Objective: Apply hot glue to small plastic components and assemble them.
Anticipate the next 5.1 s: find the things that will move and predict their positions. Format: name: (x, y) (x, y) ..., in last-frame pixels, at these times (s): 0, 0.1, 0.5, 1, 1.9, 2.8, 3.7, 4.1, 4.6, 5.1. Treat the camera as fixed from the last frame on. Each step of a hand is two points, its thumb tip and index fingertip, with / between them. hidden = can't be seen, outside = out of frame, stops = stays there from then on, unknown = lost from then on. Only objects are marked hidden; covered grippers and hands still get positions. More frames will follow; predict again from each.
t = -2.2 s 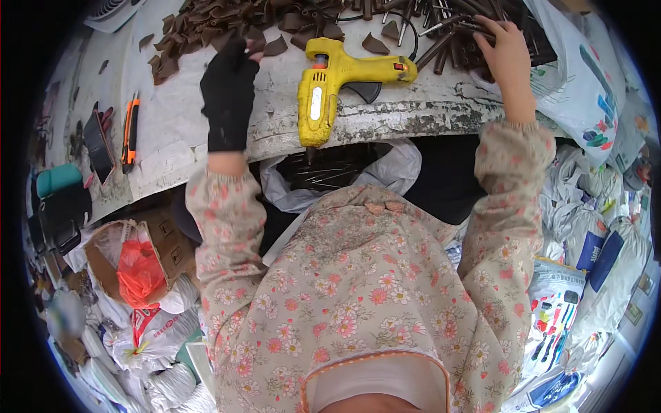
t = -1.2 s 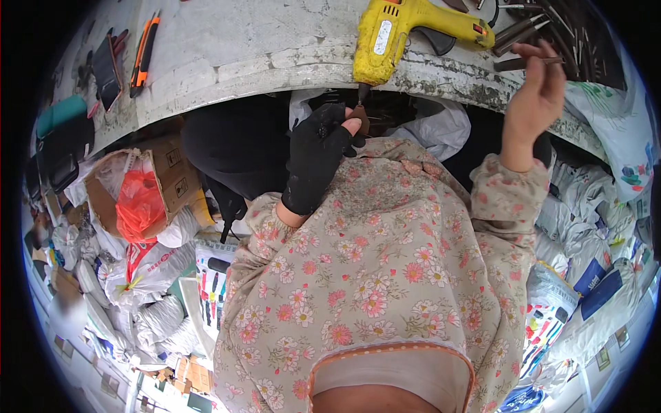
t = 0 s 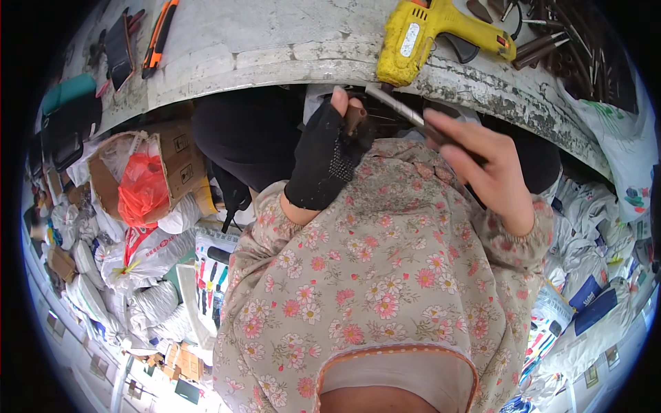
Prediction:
brown plastic scraper head: (355, 121) (355, 117) (378, 148) (362, 129) hidden hidden hidden hidden hidden hidden
brown handle with metal rod: (423, 124) (425, 147) (429, 169) (395, 138) hidden hidden hidden hidden hidden hidden
brown plastic scraper head: hidden hidden hidden hidden (319, 2) (374, 116) (350, 121) (355, 129) (370, 152) (364, 148)
brown handle with metal rod: hidden hidden hidden hidden outside (468, 30) (424, 159) (420, 159) (423, 172) (404, 155)
left hand: (330, 89)/(346, 109) (339, 87)/(350, 110) (364, 116)/(370, 118) (366, 134)/(366, 122) (329, 2)/outside (373, 122)/(370, 111) (329, 93)/(345, 114) (336, 98)/(351, 118) (343, 110)/(359, 130) (374, 145)/(374, 137)
right hand: (449, 148)/(436, 110) (446, 167)/(430, 133) (449, 185)/(426, 158) (404, 150)/(394, 132) (560, 17)/(564, 17) (457, 58)/(476, 14) (438, 181)/(423, 146) (437, 181)/(421, 149) (448, 187)/(424, 161) (411, 162)/(397, 141)

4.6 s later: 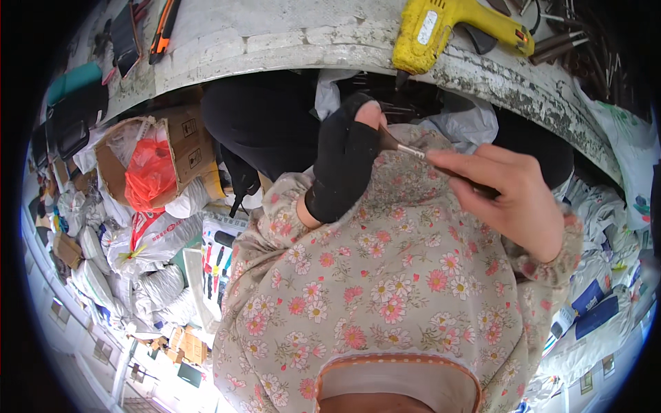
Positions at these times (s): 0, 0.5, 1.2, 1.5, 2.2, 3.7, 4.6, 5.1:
brown handle with metal rod: (439, 163) (419, 145) hidden hidden hidden hidden hidden hidden
brown plastic scraper head: hidden hidden hidden (331, 8) (388, 108) (371, 114) (364, 134) (373, 153)
brown handle with metal rod: hidden hidden (577, 23) (565, 19) (548, 62) (445, 154) (425, 151) (427, 164)
left hand: (358, 95)/(374, 116) (389, 133)/(388, 125) outside (329, 5)/outside (384, 112)/(382, 101) (346, 79)/(364, 98) (380, 132)/(388, 117) (384, 115)/(399, 129)
right hand: (463, 180)/(441, 151) (426, 152)/(412, 129) (511, 107)/(502, 94) (587, 34)/(589, 25) (529, 55)/(537, 39) (459, 172)/(445, 140) (433, 165)/(421, 139) (440, 176)/(424, 153)

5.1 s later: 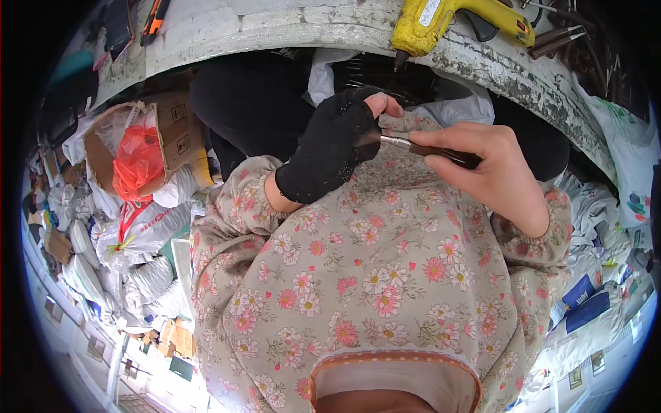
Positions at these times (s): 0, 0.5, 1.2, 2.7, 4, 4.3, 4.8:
brown plastic scraper head: hidden hidden outside (390, 90) (360, 133) (369, 139) (388, 105)
brown handle with metal rod: hidden hidden (592, 53) (492, 21) (447, 166) (429, 162) (443, 144)
left hand: (381, 99)/(395, 115) outside outside (381, 92)/(381, 82) (344, 91)/(347, 45) (357, 97)/(359, 48) (270, 81)/(310, 57)
right hand: (436, 164)/(420, 140) (376, 98)/(366, 88) (595, 60)/(601, 60) (482, 36)/outside (474, 191)/(453, 155) (449, 180)/(427, 147) (453, 158)/(441, 130)

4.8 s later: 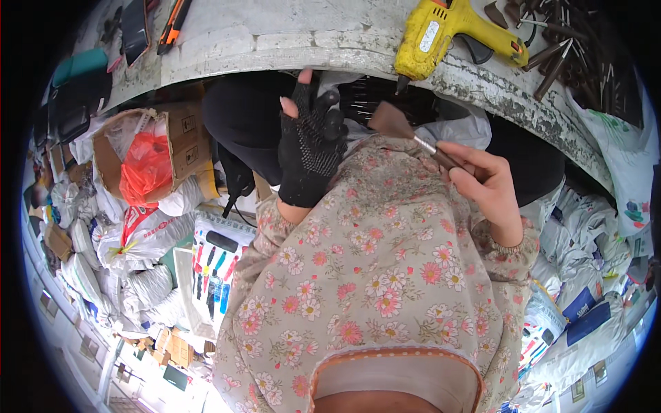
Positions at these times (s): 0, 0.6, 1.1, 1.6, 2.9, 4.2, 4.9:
brown plastic scraper head: (390, 121) (357, 107) hidden hidden hidden hidden hidden
brown handle with metal rod: (442, 157) (403, 115) hidden hidden hidden hidden hidden
brown plastic scraper head: hidden hidden hidden outside (383, 103) (394, 103) (365, 107)
brown handle with metal rod: (553, 72) (553, 72) (553, 72) (549, 72) (497, 40) (500, 41) (438, 151)
left hand: (282, 95)/(319, 74) (354, 118)/(349, 100) outside outside (376, 102)/(384, 100) (390, 106)/(391, 100) (347, 76)/(365, 109)
right hand: (451, 170)/(440, 143) (406, 124)/(403, 113) (414, 139)/(406, 126) (544, 61)/(563, 55) (478, 64)/(504, 21) (487, 62)/(504, 22) (451, 173)/(440, 139)

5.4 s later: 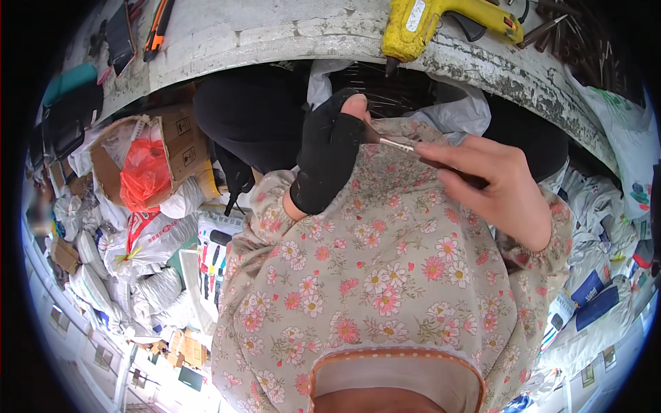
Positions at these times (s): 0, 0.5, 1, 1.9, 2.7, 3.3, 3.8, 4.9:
brown handle with metal rod: (429, 157) (405, 145) hidden hidden hidden hidden hidden hidden
brown plastic scraper head: hidden hidden hidden hidden (379, 93) (384, 97) (385, 89) (358, 105)
brown handle with metal rod: hidden hidden hidden (579, 24) (488, 15) (488, 16) (491, 21) (432, 135)
left hand: (357, 91)/(365, 113) (368, 139)/(365, 133) outside outside (377, 96)/(376, 85) (378, 95)/(383, 92) (380, 89)/(384, 87) (346, 69)/(359, 92)
right hand: (447, 176)/(426, 147) (412, 150)/(400, 127) (385, 117)/(377, 102) (563, 13)/(567, 3) (469, 38)/outside (475, 39)/outside (481, 41)/outside (452, 159)/(432, 127)

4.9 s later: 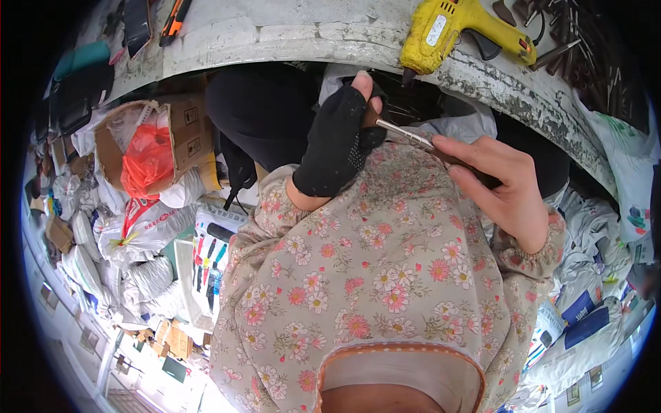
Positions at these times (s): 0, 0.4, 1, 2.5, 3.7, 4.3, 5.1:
white plastic bag of assembled parts: (415, 103) (415, 103) (415, 103) (408, 115) (426, 111) stops
brown plastic scraper head: (370, 117) (378, 137) hidden hidden hidden hidden hidden
brown handle with metal rod: (439, 151) (423, 157) hidden hidden hidden hidden hidden
brown plastic scraper head: hidden hidden hidden hidden hidden outside (394, 103)
brown handle with metal rod: (555, 54) (555, 54) (555, 54) (555, 54) (555, 54) (557, 66) (499, 38)
left hand: (361, 81)/(372, 103) (375, 116)/(375, 115) (382, 115)/(375, 103) (339, 77)/(331, 65) (336, 87)/(330, 74) outside (389, 106)/(389, 96)
right hand: (456, 175)/(440, 144) (436, 171)/(422, 148) (387, 112)/(382, 90) (459, 122)/(461, 108) (509, 145)/(512, 131) (546, 55)/(551, 54) (481, 60)/(510, 19)

